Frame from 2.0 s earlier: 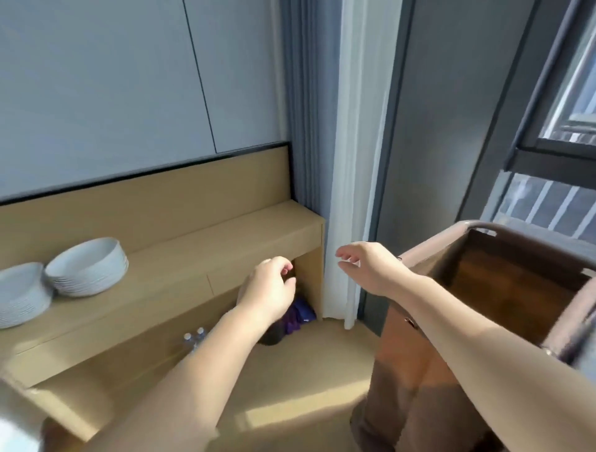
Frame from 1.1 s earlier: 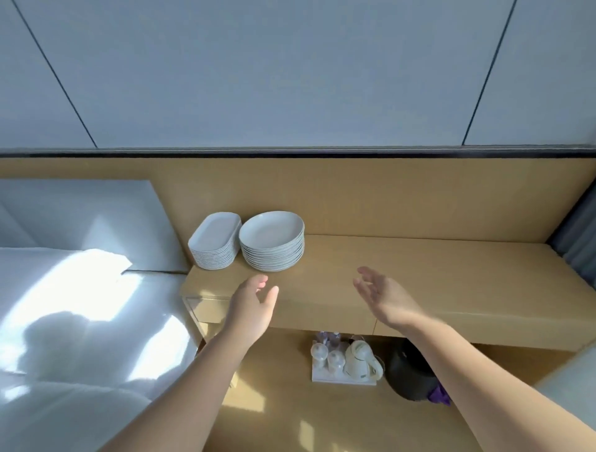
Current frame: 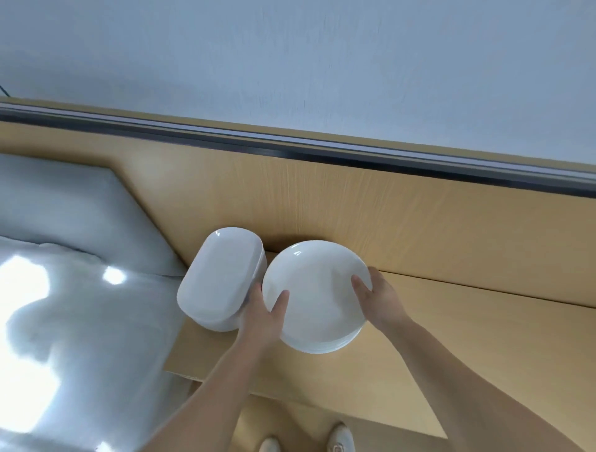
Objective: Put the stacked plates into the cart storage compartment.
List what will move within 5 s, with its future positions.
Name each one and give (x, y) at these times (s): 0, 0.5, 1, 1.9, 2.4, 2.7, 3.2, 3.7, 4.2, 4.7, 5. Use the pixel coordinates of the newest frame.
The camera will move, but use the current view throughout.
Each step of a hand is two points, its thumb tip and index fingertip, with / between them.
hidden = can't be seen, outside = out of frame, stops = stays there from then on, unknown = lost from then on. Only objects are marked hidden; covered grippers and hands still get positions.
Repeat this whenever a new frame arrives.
stack of round white plates: (317, 293) (318, 294) (334, 289) (354, 288) (374, 302) (432, 368) outside hidden hidden hidden hidden
left hand: (289, 288)/(271, 279) (293, 292)/(274, 275) (307, 290)/(290, 271) (322, 272)/(295, 244) (353, 266)/(339, 227) (410, 311)/(400, 261) outside unknown
right hand: (355, 275)/(356, 275) (355, 276)/(356, 277) (371, 270)/(373, 269) (384, 277)/(411, 255) (422, 307)/(468, 298) (500, 387)/(571, 393) unknown

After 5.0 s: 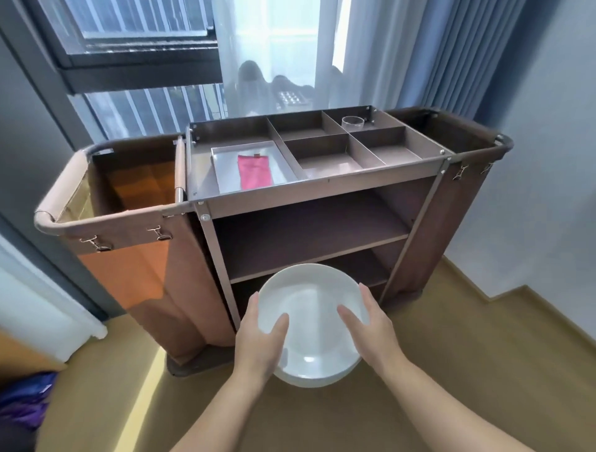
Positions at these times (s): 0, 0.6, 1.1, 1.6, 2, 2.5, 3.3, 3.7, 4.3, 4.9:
stack of round white plates: (310, 323) (297, 270) (291, 252) (290, 248) (289, 243) (287, 236) (289, 229) stops
left hand: (286, 316)/(279, 293) (278, 258)/(261, 245) (275, 242)/(257, 235) (274, 238)/(255, 233) (274, 235)/(254, 234) (277, 233)/(259, 229) (115, 378)/(55, 395) unknown
right hand: (339, 306)/(346, 287) (315, 247)/(326, 233) (308, 230)/(317, 219) (306, 226)/(317, 217) (303, 231)/(318, 220) (298, 226)/(303, 219) (162, 310)/(148, 289) outside outside unknown

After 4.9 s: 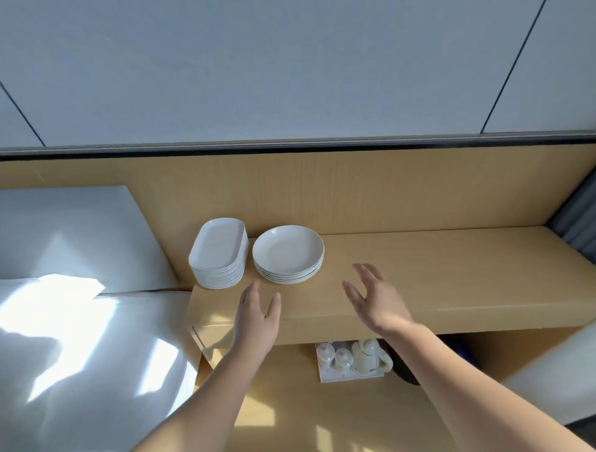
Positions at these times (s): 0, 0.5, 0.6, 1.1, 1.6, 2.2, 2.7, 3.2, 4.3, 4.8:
stack of round white plates: (288, 253) (288, 253) (288, 253) (288, 253) (291, 252) (320, 236) (397, 300) outside hidden hidden
left hand: (275, 293)/(256, 277) (269, 255)/(254, 248) (270, 252)/(252, 245) (271, 245)/(251, 240) (274, 243)/(256, 236) (306, 220)/(298, 207) (389, 267)/(390, 242) outside unknown
right hand: (346, 280)/(354, 261) (311, 245)/(326, 232) (309, 242)/(326, 230) (301, 246)/(319, 231) (302, 245)/(321, 231) (337, 233)/(370, 227) (430, 310)/(494, 327) unknown

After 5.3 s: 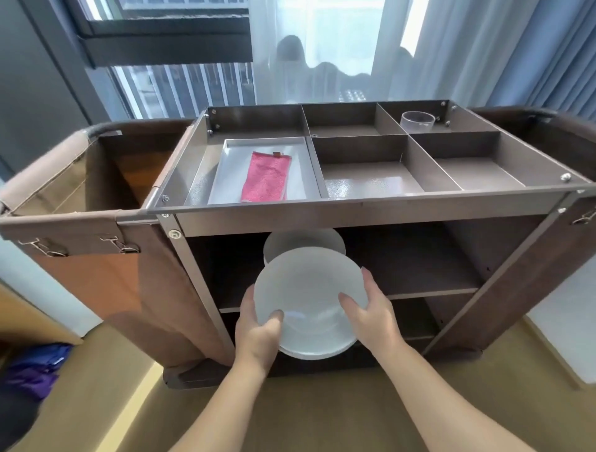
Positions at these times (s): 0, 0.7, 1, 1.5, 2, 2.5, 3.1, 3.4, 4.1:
stack of round white plates: (304, 242) (304, 242) (304, 242) (304, 242) (304, 275) (301, 250) (312, 249) (312, 249) hidden
stack of round white plates: (310, 302) (311, 259) (305, 250) (304, 248) (304, 255) (300, 229) (308, 236) (308, 236) hidden
left hand: (282, 311)/(268, 280) (284, 259)/(272, 238) (283, 247)/(273, 228) (277, 243)/(258, 228) (306, 277)/(275, 242) (293, 240)/(264, 223) (247, 295)/(233, 276) (79, 359)/(48, 335) unknown
right hand: (341, 294)/(352, 266) (336, 248)/(347, 232) (328, 237)/(341, 221) (327, 234)/(344, 217) (310, 267)/(347, 237) (305, 241)/(337, 218) (263, 289)/(253, 272) (151, 317)/(132, 297) unknown

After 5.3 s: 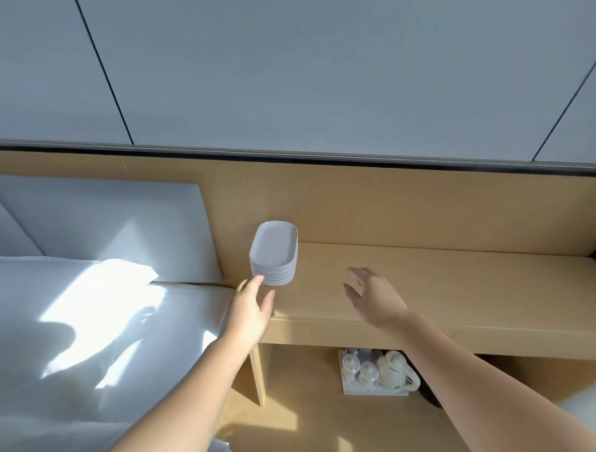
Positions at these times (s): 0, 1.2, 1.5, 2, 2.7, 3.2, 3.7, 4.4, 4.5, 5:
stack of rectangular white plates: (274, 252) (275, 249) (285, 254) (287, 258) (291, 258) (291, 259) (310, 245) (467, 363) (516, 429) outside
left hand: (269, 289)/(262, 275) (253, 257)/(255, 251) (253, 248)/(257, 248) (257, 259)/(258, 264) (274, 240)/(264, 249) (278, 245)/(267, 250) (298, 234)/(286, 235) (451, 334)/(442, 319) (495, 382)/(488, 367) outside
right hand: (346, 282)/(347, 265) (297, 227)/(285, 228) (314, 244)/(305, 241) (312, 235)/(304, 238) (305, 239)/(322, 243) (304, 249)/(314, 248) (324, 239)/(338, 241) (496, 375)/(541, 401) outside unknown

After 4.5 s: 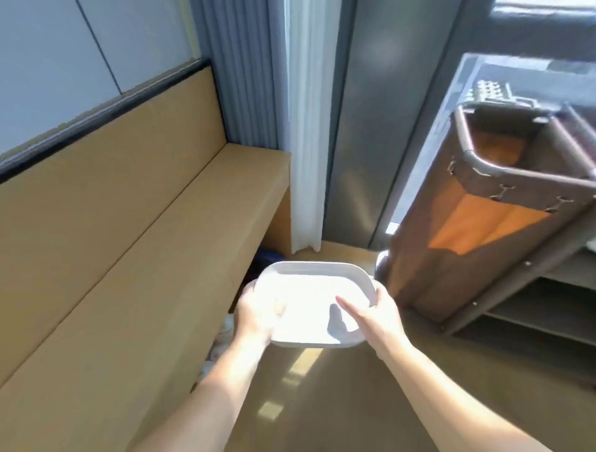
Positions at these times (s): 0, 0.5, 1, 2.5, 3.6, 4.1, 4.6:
stack of rectangular white plates: (315, 303) (508, 324) outside outside outside outside outside
left hand: (284, 295)/(272, 289) (486, 298)/(462, 280) outside/(580, 298) outside outside outside outside
right hand: (336, 295)/(359, 278) (538, 327)/(564, 325) outside outside outside outside outside

